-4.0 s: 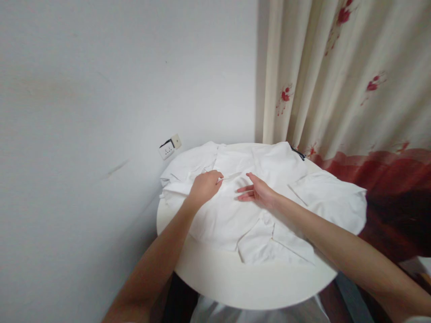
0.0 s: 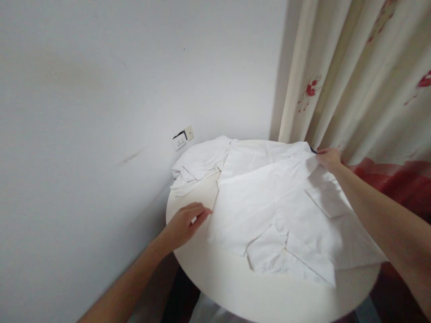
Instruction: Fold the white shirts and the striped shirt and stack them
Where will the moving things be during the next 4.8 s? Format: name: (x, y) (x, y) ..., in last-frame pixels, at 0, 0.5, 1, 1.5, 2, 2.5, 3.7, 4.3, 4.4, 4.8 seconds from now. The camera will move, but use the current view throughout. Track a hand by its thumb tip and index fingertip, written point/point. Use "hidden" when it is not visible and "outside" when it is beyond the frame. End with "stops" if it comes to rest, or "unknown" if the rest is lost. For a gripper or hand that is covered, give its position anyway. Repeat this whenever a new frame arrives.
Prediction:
left hand: (209, 214)/(211, 219) (237, 209)/(241, 195) (224, 182)/(225, 178) (221, 179)/(219, 183) (220, 180)/(218, 184) (235, 186)/(238, 178) (238, 229)/(247, 211) (253, 193)/(257, 184) (252, 199)/(258, 188) (239, 228)/(249, 212)
right hand: (317, 157)/(316, 154) (318, 159)/(316, 156) (325, 154)/(322, 156) (305, 156)/(304, 154) (305, 148)/(305, 149) (317, 146)/(312, 144) (266, 175)/(263, 166) stops

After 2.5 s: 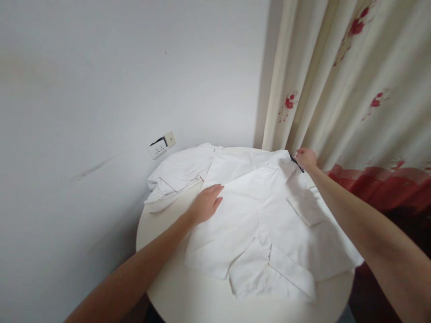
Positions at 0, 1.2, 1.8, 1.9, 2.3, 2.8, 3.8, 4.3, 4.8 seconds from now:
left hand: (219, 198)/(223, 188) (221, 246)/(231, 226) (238, 204)/(242, 194) (237, 210)/(243, 199) (223, 245)/(234, 227) (215, 208)/(218, 196) (244, 207)/(246, 195) (243, 206)/(246, 195) (245, 204)/(247, 196)
right hand: (297, 156)/(292, 153) (251, 185)/(248, 175) (251, 185)/(248, 177) (252, 185)/(248, 177) (252, 185)/(249, 177) (253, 185)/(248, 178) (307, 198)/(304, 195) (310, 222)/(312, 224) (309, 199)/(309, 203)

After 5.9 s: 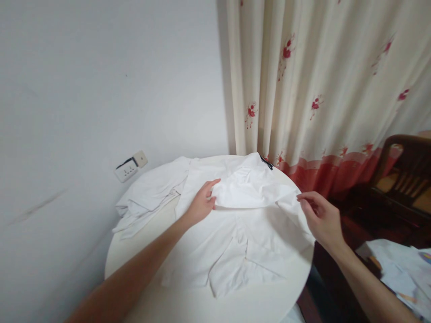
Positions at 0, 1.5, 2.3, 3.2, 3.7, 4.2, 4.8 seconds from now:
left hand: (216, 198)/(220, 180) (196, 170)/(198, 166) (231, 189)/(234, 182) unknown
right hand: (302, 201)/(298, 201) (275, 182)/(281, 189) (279, 183)/(282, 186) (289, 193)/(288, 186) (267, 212)/(264, 200) (268, 212)/(265, 200) (271, 208)/(270, 197)

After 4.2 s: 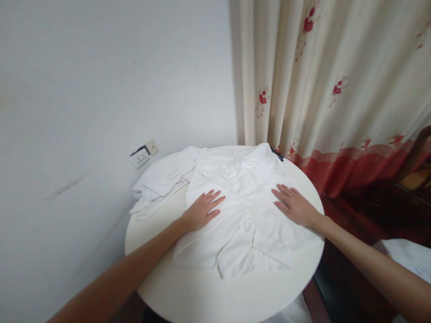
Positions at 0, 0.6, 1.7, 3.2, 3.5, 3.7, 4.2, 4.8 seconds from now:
left hand: (220, 210)/(225, 198) (208, 203)/(209, 193) (205, 202)/(205, 192) (200, 239)/(208, 221) (194, 251)/(204, 231) (192, 256)/(202, 234) (199, 271)/(213, 251) (188, 258)/(201, 255)
right hand: (276, 203)/(273, 191) (280, 199)/(279, 188) (290, 178)/(289, 174) (291, 179)/(289, 177) (293, 178)/(289, 173) (280, 194)/(272, 184) (282, 243)/(265, 222) (310, 252)/(294, 240)

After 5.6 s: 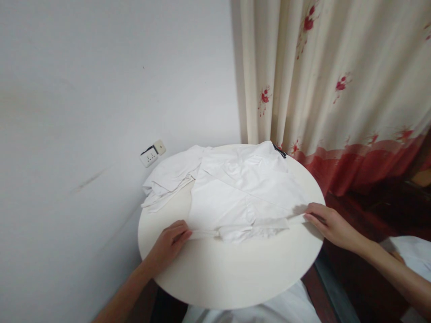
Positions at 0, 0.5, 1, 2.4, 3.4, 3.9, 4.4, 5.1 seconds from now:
white collared shirt: (247, 194) (246, 188) (247, 190) (246, 189) (236, 159) (242, 202) (241, 202) (242, 190)
left hand: (192, 230)/(184, 243) (194, 219)/(186, 231) (194, 224)/(185, 234) (200, 237)/(206, 216) (169, 172)/(177, 170) (161, 247)/(175, 241) (166, 234)/(162, 232) (194, 186)/(194, 189)
right hand: (305, 215)/(308, 222) (307, 204)/(309, 209) (311, 208)/(317, 214) (300, 216)/(297, 195) (317, 151)/(304, 150) unknown

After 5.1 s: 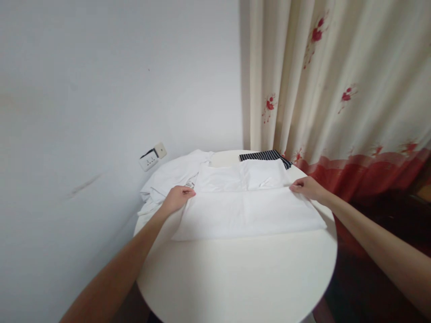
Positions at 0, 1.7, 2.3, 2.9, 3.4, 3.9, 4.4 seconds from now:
white collared shirt: (246, 201) (248, 196) (246, 201) (245, 199) (249, 222) (250, 244) (249, 239)
left hand: (195, 194)/(195, 197) (249, 207)/(249, 193) (191, 210)/(192, 195) (181, 233)/(198, 220) (171, 272)/(197, 252) (163, 306)/(180, 267) (190, 208)/(192, 200)
right hand: (288, 189)/(292, 193) (250, 201)/(250, 189) (301, 192)/(299, 186) (307, 223)/(296, 222) (326, 250)/(319, 248) (320, 247)/(314, 244) (289, 218)/(281, 209)

